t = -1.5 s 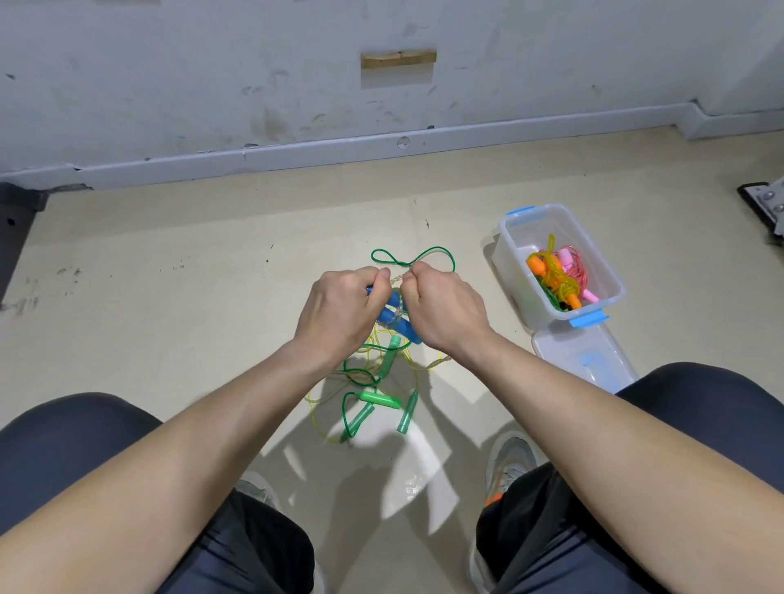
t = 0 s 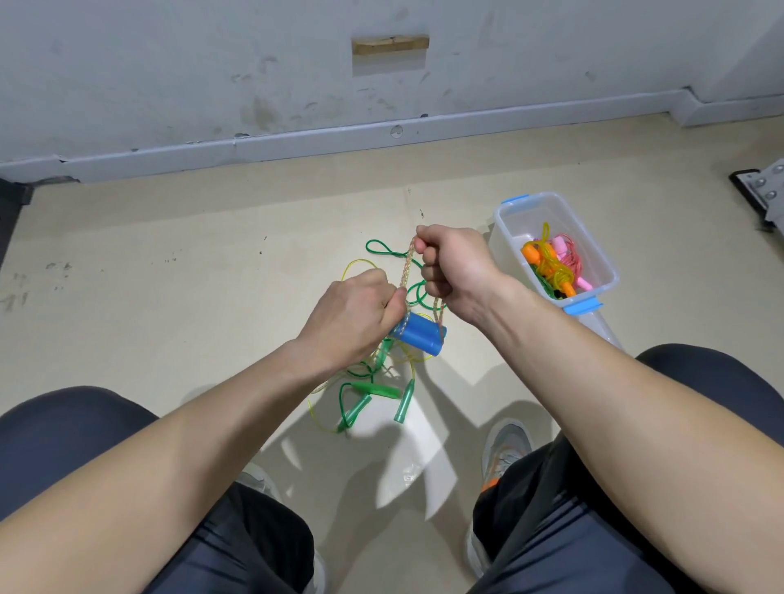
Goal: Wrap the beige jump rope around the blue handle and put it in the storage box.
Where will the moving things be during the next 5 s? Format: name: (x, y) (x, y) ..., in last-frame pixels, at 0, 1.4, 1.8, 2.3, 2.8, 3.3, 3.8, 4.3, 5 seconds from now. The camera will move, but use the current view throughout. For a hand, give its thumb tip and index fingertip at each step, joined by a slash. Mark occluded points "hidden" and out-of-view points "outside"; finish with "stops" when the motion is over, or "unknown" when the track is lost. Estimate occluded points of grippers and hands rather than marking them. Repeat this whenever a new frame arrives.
beige jump rope with blue handles: (403, 327) (391, 314) (403, 322) (401, 323) (399, 331) (410, 365) (398, 327) (372, 283) (371, 267)
left hand: (401, 284)/(388, 312) (400, 267)/(412, 295) (418, 290)/(411, 299) (406, 306)/(412, 301) (401, 301)/(393, 315) (421, 337)/(408, 345) (400, 297)/(399, 312) (359, 264)/(369, 273) (359, 252)/(368, 253)
right hand: (419, 234)/(423, 248) (404, 242)/(405, 267) (411, 247)/(411, 276) (409, 248)/(412, 277) (408, 256)/(412, 285) (416, 250)/(420, 285) (437, 249)/(427, 264) (415, 290)/(400, 295) (383, 289)/(390, 326)

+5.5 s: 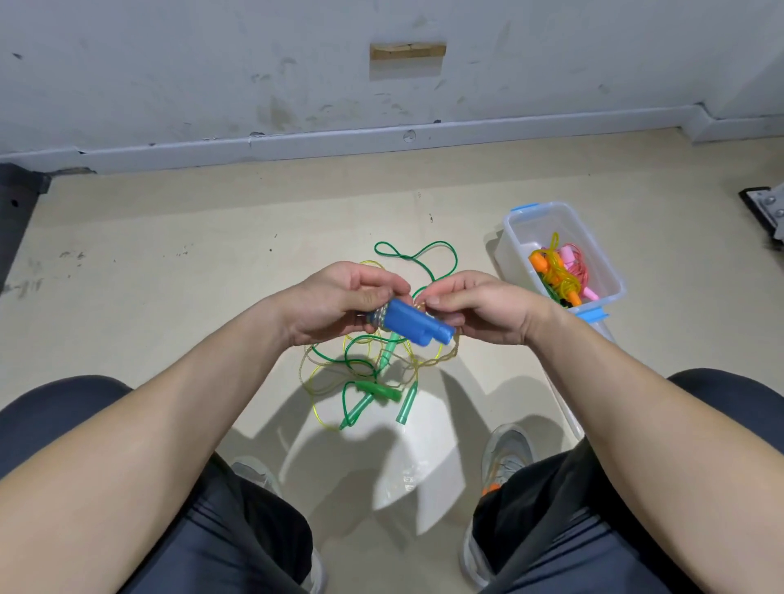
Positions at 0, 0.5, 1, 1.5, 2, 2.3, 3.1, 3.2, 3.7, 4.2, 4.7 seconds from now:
beige jump rope with blue handles: (397, 316) (391, 332) (397, 326) (394, 330) (394, 303) (392, 290) (394, 341) (393, 343) (382, 290) (371, 282) (368, 292)
left hand: (397, 298)/(405, 295) (390, 312)/(404, 313) (393, 307)/(401, 307) (400, 324)/(401, 331) (387, 295)/(393, 297) (385, 279)/(394, 283) (395, 328)/(402, 329) (394, 330)/(398, 328) (370, 278)/(371, 278) (367, 269)/(383, 270) (360, 282)/(378, 276)
right hand: (421, 305)/(412, 312) (391, 317)/(398, 316) (402, 297)/(408, 308) (409, 309)/(407, 313) (413, 300)/(413, 315) (394, 297)/(406, 329) (427, 316)/(415, 330) (424, 322)/(409, 330) (395, 306)/(398, 315) (426, 344)/(403, 306) (428, 341)/(401, 302)

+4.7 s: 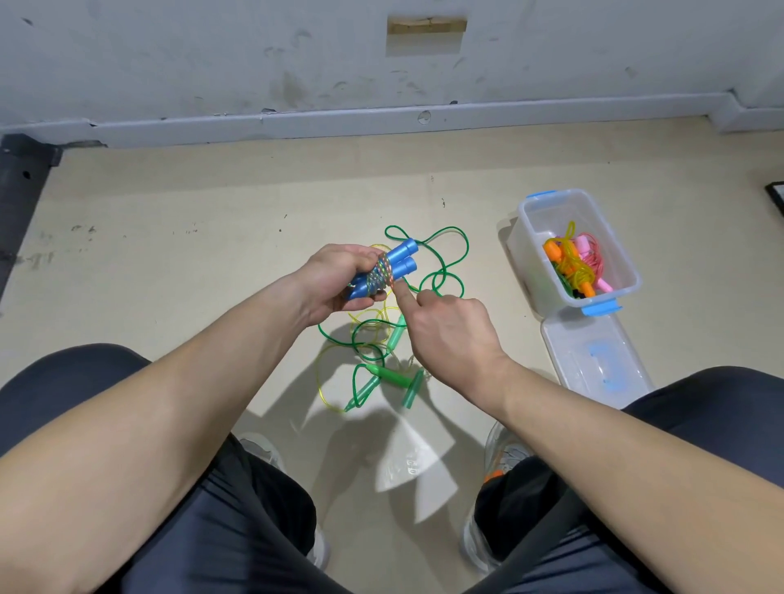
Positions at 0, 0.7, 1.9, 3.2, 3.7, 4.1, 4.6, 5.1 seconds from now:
beige jump rope with blue handles: (380, 273) (383, 260) (396, 281) (398, 296) (393, 282) (393, 278) (388, 272) (413, 324)
left hand: (372, 263)/(390, 257) (395, 243)/(404, 249) (410, 263)/(410, 277) (415, 310)/(409, 303) (412, 280)/(409, 277) (406, 257)/(411, 270) (412, 254)/(413, 266) (425, 349)/(415, 328)
right hand: (439, 325)/(413, 284) (415, 288)/(417, 329) (442, 340)/(433, 332) (416, 295)/(425, 304) (438, 264)/(435, 278) (417, 286)/(415, 289) (409, 295)/(407, 320) (429, 326)/(447, 324)

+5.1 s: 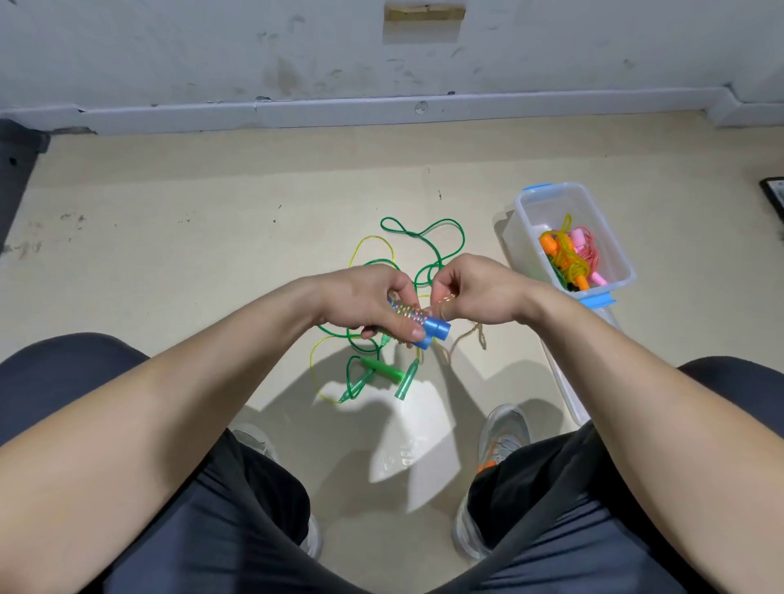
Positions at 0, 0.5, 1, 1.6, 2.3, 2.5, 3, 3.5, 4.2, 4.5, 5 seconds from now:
beige jump rope with blue handles: (408, 315) (407, 315) (393, 294) (383, 259) (405, 300) (411, 319) (396, 280) (391, 263) (396, 255) (392, 252) (392, 265)
left hand: (419, 339)/(410, 318) (425, 339)/(416, 322) (409, 315)/(409, 303) (392, 235)/(400, 255) (412, 302)/(406, 305) (414, 336)/(405, 320) (403, 273)/(412, 274) (401, 245)/(409, 251) (406, 237)/(416, 248) (396, 233)/(413, 246) (404, 245)/(418, 258)
right hand: (424, 316)/(441, 315) (411, 295)/(429, 316) (413, 285)/(395, 287) (415, 305)/(412, 288) (422, 297)/(441, 302) (414, 279)/(444, 294) (428, 271)/(411, 280) (414, 257)/(407, 271) (441, 229)/(447, 246) (427, 235)/(428, 250) (421, 256)/(430, 266)

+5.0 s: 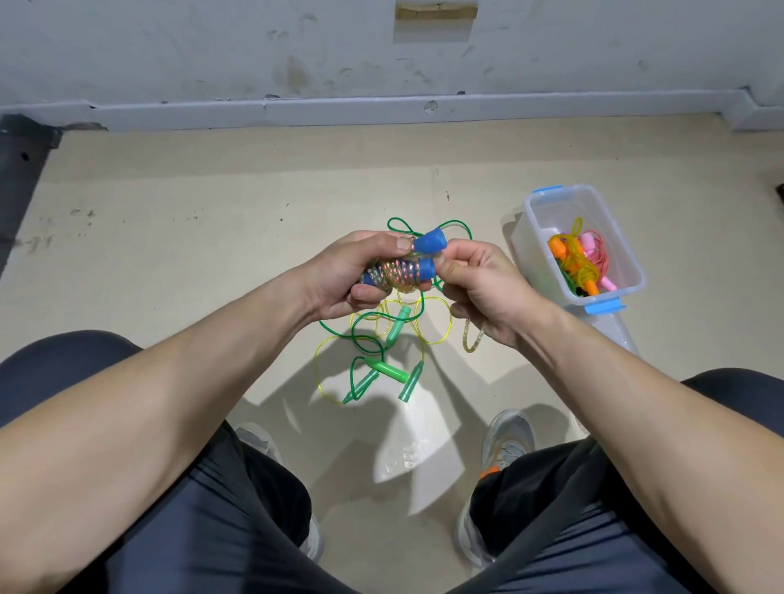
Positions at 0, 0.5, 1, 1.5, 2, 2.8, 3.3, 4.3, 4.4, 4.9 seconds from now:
beige jump rope with blue handles: (399, 268) (401, 294) (408, 337) (406, 339) (399, 302) (430, 285) (432, 299) (427, 290) stops
left hand: (412, 249)/(426, 262) (417, 275)/(413, 275) (412, 351)/(423, 331) (415, 336)/(427, 328) (391, 311)/(406, 278) (425, 275)/(422, 247) (428, 290)/(437, 262) (425, 278)/(422, 250) (429, 278)/(425, 250) (428, 266)/(428, 250)
right hand: (429, 259)/(438, 270) (432, 300)/(414, 292) (433, 347)/(435, 335) (441, 313)/(432, 315) (461, 317)/(401, 303) (440, 238)/(441, 234) (470, 234)/(456, 236) (442, 226)/(446, 241) stops

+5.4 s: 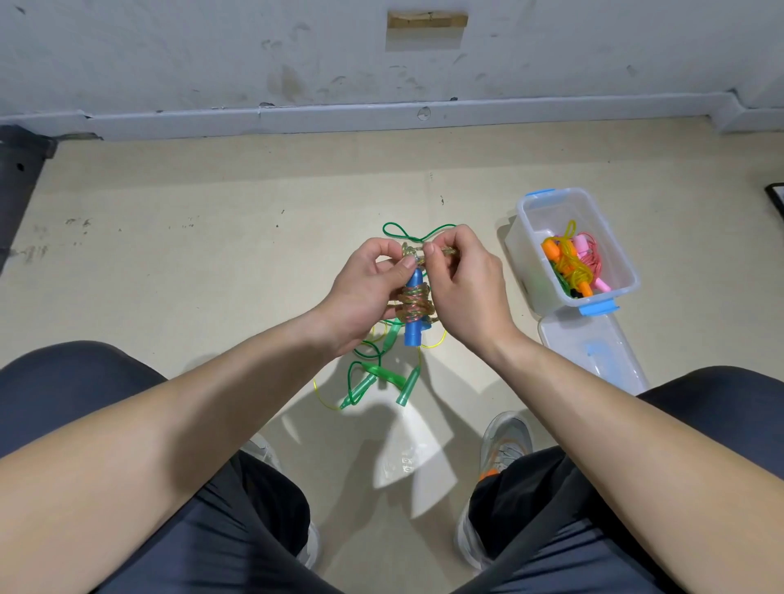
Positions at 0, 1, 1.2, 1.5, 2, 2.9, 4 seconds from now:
left hand: (410, 259)/(407, 260) (407, 250)/(404, 254) (413, 255)/(410, 257) (399, 256)/(417, 256) (411, 254)/(416, 257) (383, 257)/(396, 266) (377, 241)/(368, 236)
right hand: (431, 245)/(432, 256) (423, 248)/(421, 254) (425, 246)/(426, 255) (421, 251)/(422, 256) (425, 253)/(431, 256) (389, 294)/(407, 273) (386, 315)/(393, 306)

